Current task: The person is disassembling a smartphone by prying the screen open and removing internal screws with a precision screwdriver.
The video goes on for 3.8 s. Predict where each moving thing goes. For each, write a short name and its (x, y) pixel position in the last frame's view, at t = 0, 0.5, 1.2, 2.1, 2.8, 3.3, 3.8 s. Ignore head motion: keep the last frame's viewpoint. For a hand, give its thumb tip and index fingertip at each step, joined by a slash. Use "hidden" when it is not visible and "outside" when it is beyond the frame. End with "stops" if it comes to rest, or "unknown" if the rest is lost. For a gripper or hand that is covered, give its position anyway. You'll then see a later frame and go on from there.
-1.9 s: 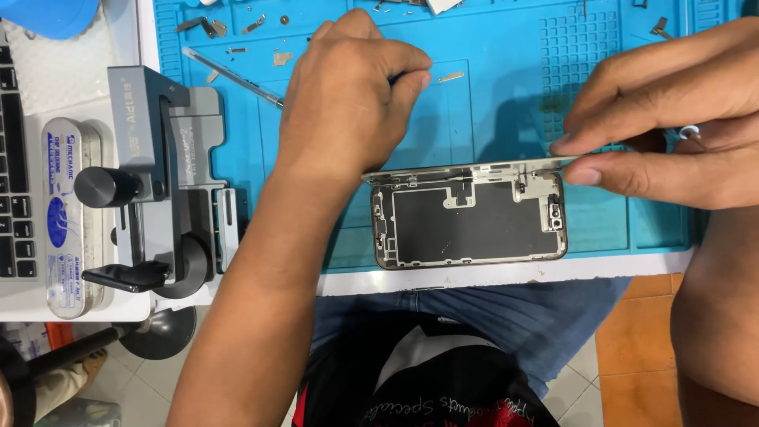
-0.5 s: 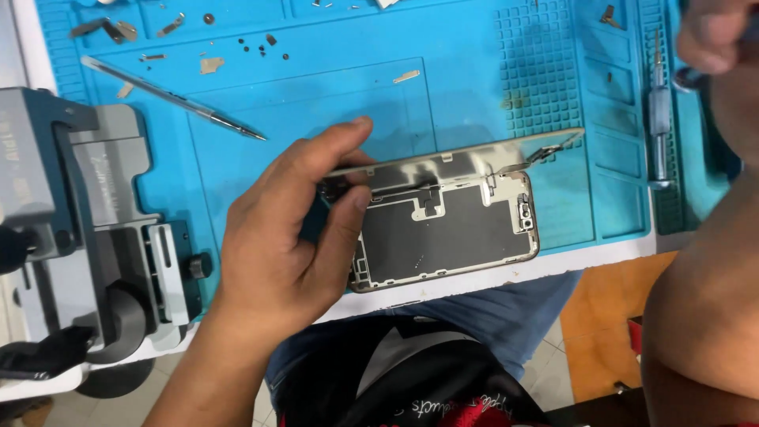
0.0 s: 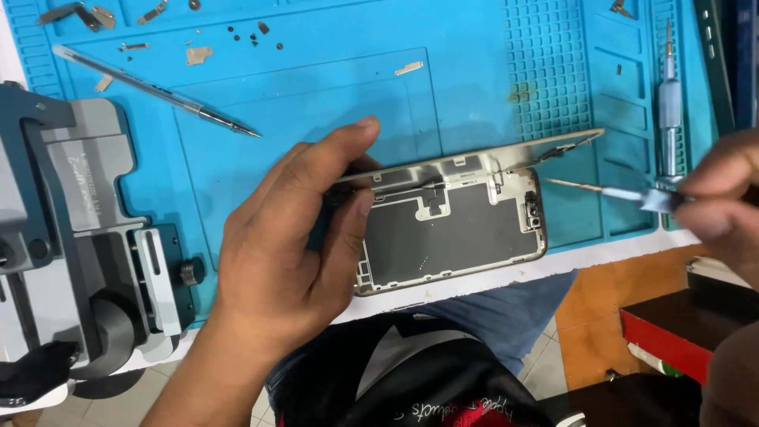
light blue precision screwdriver: (658, 200) (617, 209) (608, 209) hidden (563, 203) (539, 205) (598, 209)
right hand: (691, 203)/(674, 202) (594, 224)/(597, 220) (579, 225)/(584, 209) (545, 222)/(548, 174) (553, 234)/(566, 174) (587, 228)/(554, 195) (591, 252)/(569, 181)

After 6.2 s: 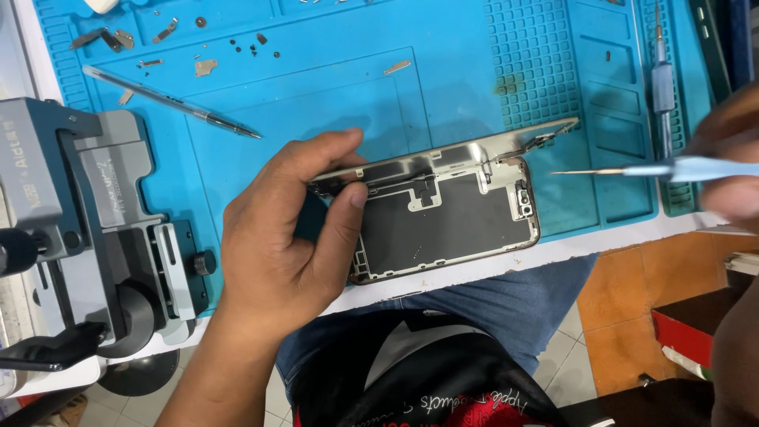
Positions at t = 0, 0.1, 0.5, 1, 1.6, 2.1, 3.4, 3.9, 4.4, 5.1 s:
light blue precision screwdriver: (694, 170) (715, 123) (526, 46) (626, 24) (515, 180) (512, 182) hidden hidden hidden (632, 85)
tiny metal connector bracket: (485, 174) (485, 174) (485, 174) (485, 174) (485, 174) (488, 180) hidden hidden (437, 20) (437, 20)
left hand: (356, 189)/(352, 143) (358, 194)/(360, 166) (359, 196)/(361, 177) (354, 191)/(349, 140) (353, 186)/(341, 127) (352, 187)/(343, 127) (356, 186)/(343, 125) (357, 188)/(346, 130) (358, 189)/(347, 130) (352, 189)/(339, 122)
right hand: (677, 175)/(682, 180) (686, 143)/(705, 168) (519, 57)/(522, 32) (618, 66)/(605, 53) (571, 196)/(532, 167) (564, 193)/(527, 164) (634, 144)/(628, 156) unknown

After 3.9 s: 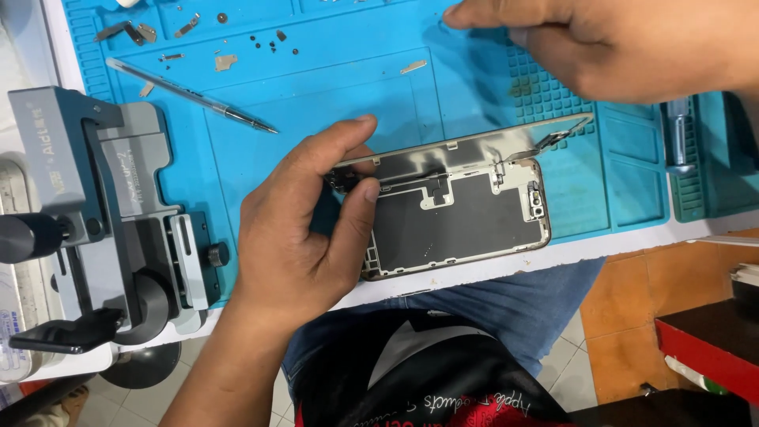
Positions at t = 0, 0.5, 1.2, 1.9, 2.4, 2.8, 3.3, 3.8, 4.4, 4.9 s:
left hand: (370, 185)/(361, 127) (371, 186)/(363, 127) (364, 186)/(355, 120) (367, 187)/(359, 121) (373, 189)/(361, 123) (375, 191)/(358, 118) (384, 258)/(435, 204) (396, 235)/(461, 200) (414, 232)/(466, 192) (374, 226)/(458, 195)

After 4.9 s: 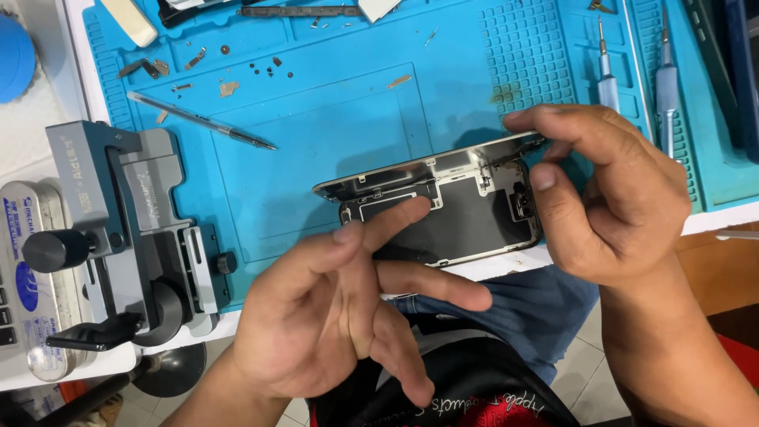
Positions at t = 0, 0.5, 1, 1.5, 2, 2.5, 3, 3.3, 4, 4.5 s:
left hand: (356, 230)/(437, 199) (349, 237)/(419, 195) (372, 235)/(428, 192) (384, 244)/(428, 194) (407, 273)/(432, 191) (385, 254)/(430, 196) (382, 255)/(429, 194) (428, 272)/(425, 205) (403, 223)/(407, 212) (424, 208)/(410, 221)
right hand: (545, 158)/(542, 119) (543, 159)/(545, 115) (540, 162)/(544, 114) (544, 158)/(546, 118) (548, 150)/(547, 121) (513, 178)/(546, 118) (474, 228)/(540, 102) (473, 226)/(544, 110) (488, 210)/(544, 103) (477, 219)/(539, 106)

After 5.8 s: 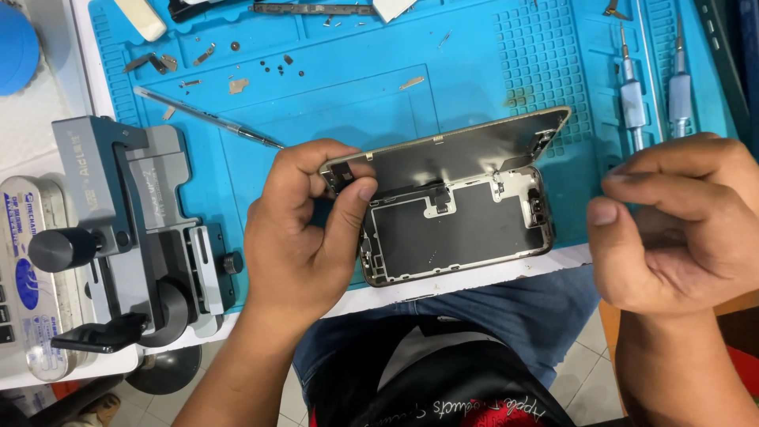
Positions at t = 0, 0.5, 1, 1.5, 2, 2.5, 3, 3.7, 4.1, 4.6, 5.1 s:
light blue precision screwdriver: (632, 102) (632, 102) (632, 102) (632, 102) (632, 102) (632, 102) (632, 102) (663, 80) (606, 197) (580, 184) (583, 189)
left hand: (364, 185)/(351, 156) (358, 170)/(340, 126) (352, 173)/(344, 131) (351, 181)/(344, 143) (349, 184)/(342, 146) (353, 184)/(346, 147) (351, 185)/(347, 146) (356, 190)/(349, 150) stops
right hand: (601, 197)/(620, 185) (594, 194)/(610, 186) (638, 185)/(621, 216) outside (646, 121)/(661, 121) (649, 119)/(655, 119) outside (661, 100)/(663, 57) (587, 196)/(562, 158) (557, 193)/(535, 172) (560, 206)/(534, 180)

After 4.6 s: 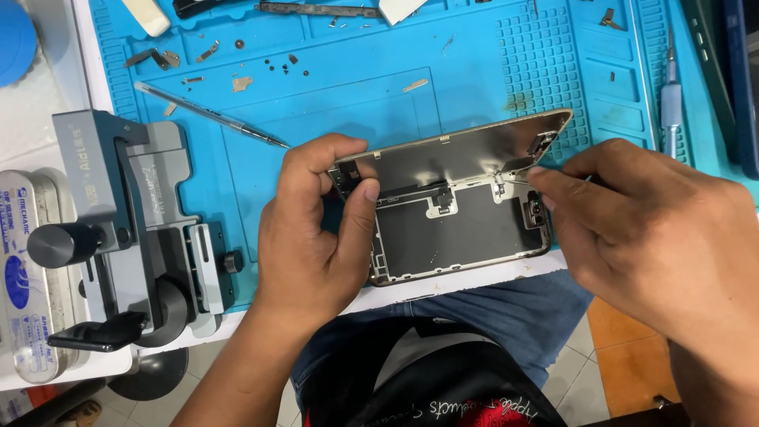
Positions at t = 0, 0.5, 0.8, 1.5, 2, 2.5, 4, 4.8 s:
smartphone screen panel: (449, 157) (447, 157) (448, 157) (449, 157) (447, 155) (447, 156) (372, 99) (321, 158)
light blue precision screwdriver: (581, 184) (584, 189) hidden hidden hidden hidden (665, 102) (665, 102)
left hand: (366, 186)/(357, 148) (367, 186)/(354, 150) (368, 185)/(355, 148) (367, 184)/(355, 149) (367, 184)/(355, 149) (366, 185)/(354, 149) (301, 163)/(263, 121) (320, 254)/(288, 197)
right hand: (556, 194)/(535, 173) (559, 207)/(534, 181) (545, 234)/(531, 192) (549, 228)/(527, 194) (549, 230)/(526, 183) (545, 237)/(528, 190) (654, 121)/(704, 69) (666, 175)/(697, 135)

